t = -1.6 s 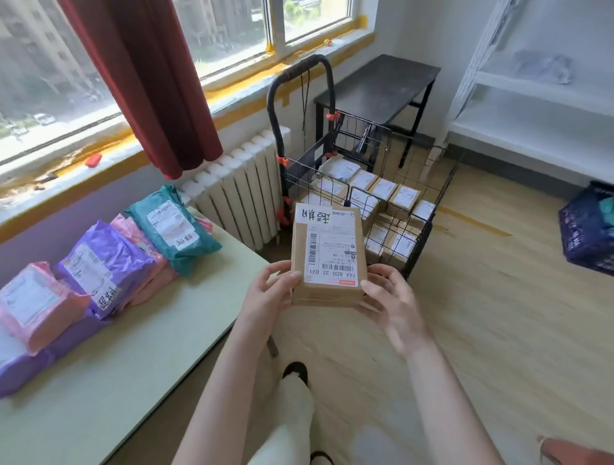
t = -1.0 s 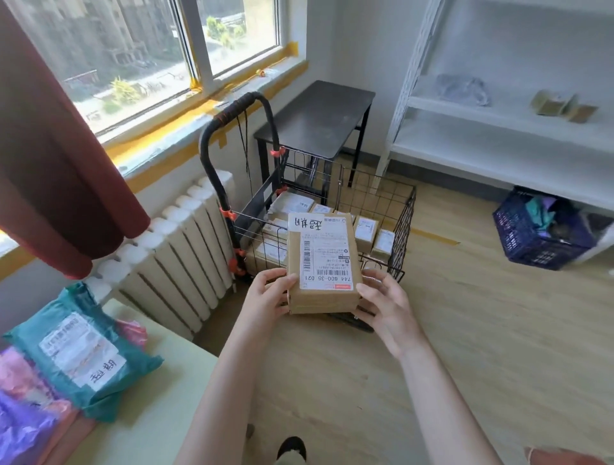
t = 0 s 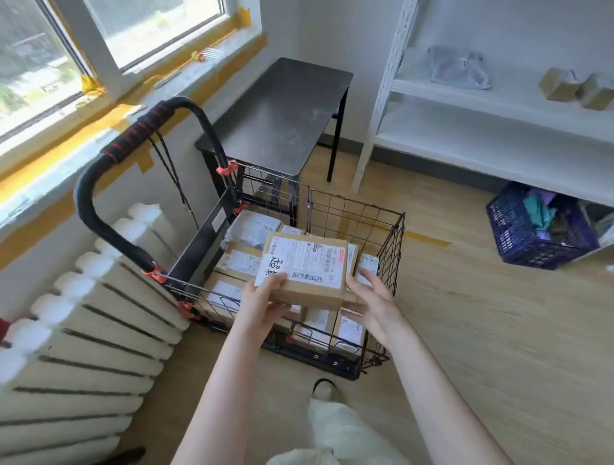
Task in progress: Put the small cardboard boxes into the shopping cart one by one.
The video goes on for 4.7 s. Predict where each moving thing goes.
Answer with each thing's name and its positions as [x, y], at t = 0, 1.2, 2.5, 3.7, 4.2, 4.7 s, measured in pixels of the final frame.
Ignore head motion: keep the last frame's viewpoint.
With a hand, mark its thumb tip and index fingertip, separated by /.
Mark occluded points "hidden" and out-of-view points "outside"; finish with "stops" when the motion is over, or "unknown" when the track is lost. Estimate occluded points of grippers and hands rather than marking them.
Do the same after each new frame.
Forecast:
small cardboard box with label: [303, 269] [348, 293] [352, 283] [371, 266] [375, 272] [374, 273]
left hand: [286, 278]/[274, 280] [331, 269]/[325, 270] [353, 276]/[336, 274] [376, 269]/[355, 261] [362, 265]/[359, 273] [361, 261]/[357, 268]
right hand: [344, 279]/[351, 267] [357, 275]/[366, 273] [354, 268]/[369, 275] [376, 268]/[369, 278] [377, 276]/[382, 284] [371, 274]/[372, 285]

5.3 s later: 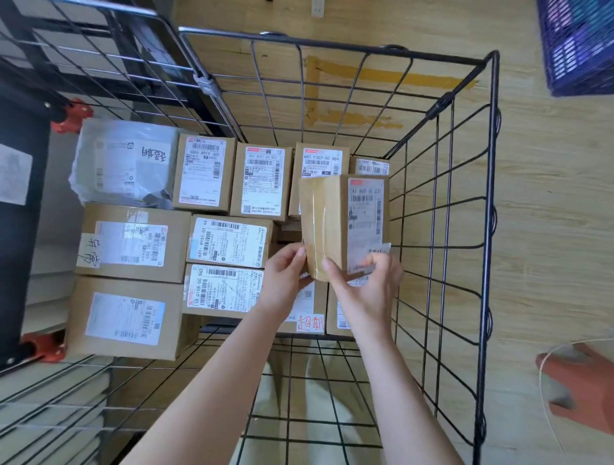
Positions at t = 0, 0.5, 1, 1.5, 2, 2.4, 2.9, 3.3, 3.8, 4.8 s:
small cardboard box with label: [343, 226] [334, 264] [311, 265] [304, 252] [306, 253] [302, 274] stops
left hand: [303, 253]/[318, 255] [302, 257]/[297, 258] [285, 274]/[281, 290] [296, 277]/[311, 257] [298, 277]/[304, 262] [267, 284]/[281, 278] unknown
right hand: [323, 264]/[361, 263] [299, 306]/[376, 274] [328, 300]/[340, 278] [329, 280]/[334, 254] [342, 274]/[354, 249] [349, 278]/[334, 257] unknown

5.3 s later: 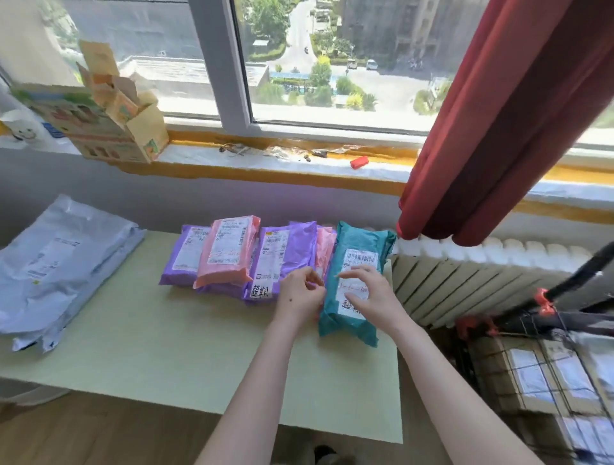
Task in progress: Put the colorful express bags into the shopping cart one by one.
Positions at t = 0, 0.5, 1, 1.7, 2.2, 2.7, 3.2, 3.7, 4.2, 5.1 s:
teal express bag: [355, 281] [356, 281] [367, 287] [548, 429] outside outside outside outside outside outside
left hand: [319, 290]/[323, 287] [341, 276]/[339, 256] [355, 271]/[357, 253] [527, 384]/[522, 383] outside outside outside outside outside outside
right hand: [348, 297]/[338, 279] [370, 281]/[383, 263] [388, 295]/[395, 283] [587, 449]/[598, 449] outside outside outside outside outside outside

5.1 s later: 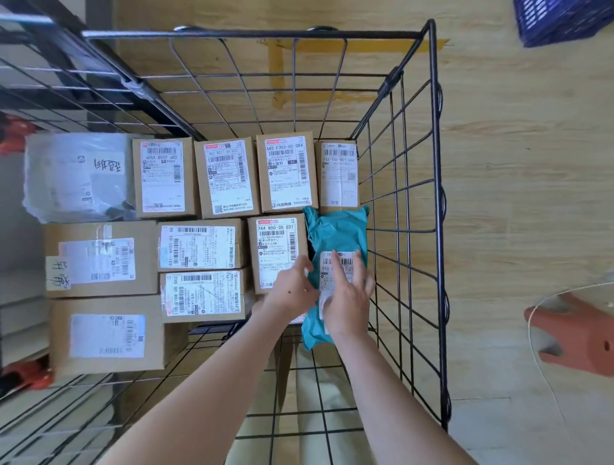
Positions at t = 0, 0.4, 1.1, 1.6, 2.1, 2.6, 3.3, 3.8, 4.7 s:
teal express bag: [337, 273] [337, 275] [337, 296] stops
left hand: [314, 293]/[312, 275] [309, 297]/[312, 275] [188, 276]/[194, 275] unknown
right hand: [333, 299]/[334, 247] [334, 290]/[334, 245] [279, 285]/[245, 250] unknown

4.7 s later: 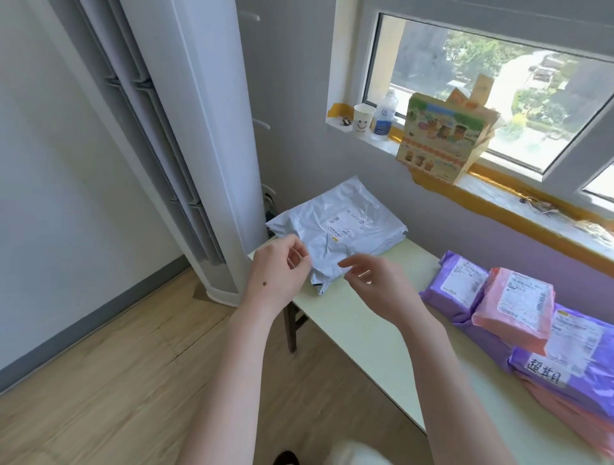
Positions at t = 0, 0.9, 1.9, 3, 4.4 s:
large pale gray express bag: [338, 227] [338, 227] [331, 240] [431, 289] outside
left hand: [306, 252]/[305, 258] [305, 207]/[307, 209] [316, 206]/[314, 202] [406, 231]/[423, 223] outside
right hand: [351, 271]/[338, 265] [347, 236]/[351, 224] [356, 250]/[362, 248] [478, 355]/[494, 341] unknown

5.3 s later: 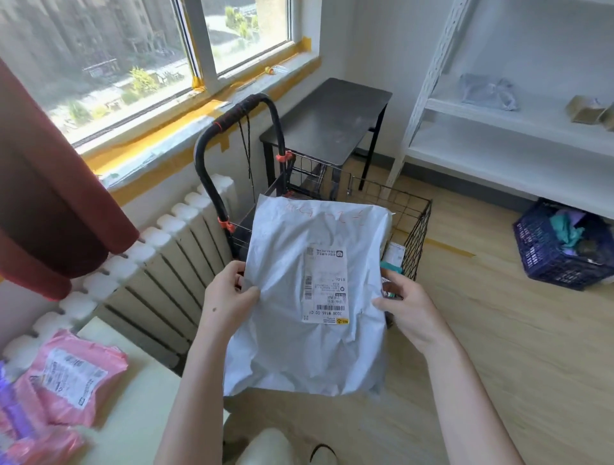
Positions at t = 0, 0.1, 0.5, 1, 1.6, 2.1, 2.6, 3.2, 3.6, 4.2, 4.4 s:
large pale gray express bag: [310, 295] [310, 288] [306, 250] [302, 223] [299, 246] [291, 238] stops
left hand: [252, 291]/[260, 276] [258, 278]/[264, 264] [270, 224]/[268, 211] [266, 189]/[268, 181] [275, 214]/[280, 211] [271, 216]/[276, 214] [306, 243]/[297, 222] [297, 235]/[291, 225] [308, 192]/[305, 189] [294, 129]/[294, 127] [270, 128]/[270, 125]
right hand: [371, 302]/[367, 271] [369, 289]/[368, 259] [349, 238]/[351, 215] [331, 204]/[334, 191] [323, 227]/[324, 220] [314, 232]/[315, 226] [306, 236]/[311, 219] [309, 229]/[311, 216] [318, 191]/[314, 187] [317, 127]/[308, 127] [300, 123]/[291, 122]

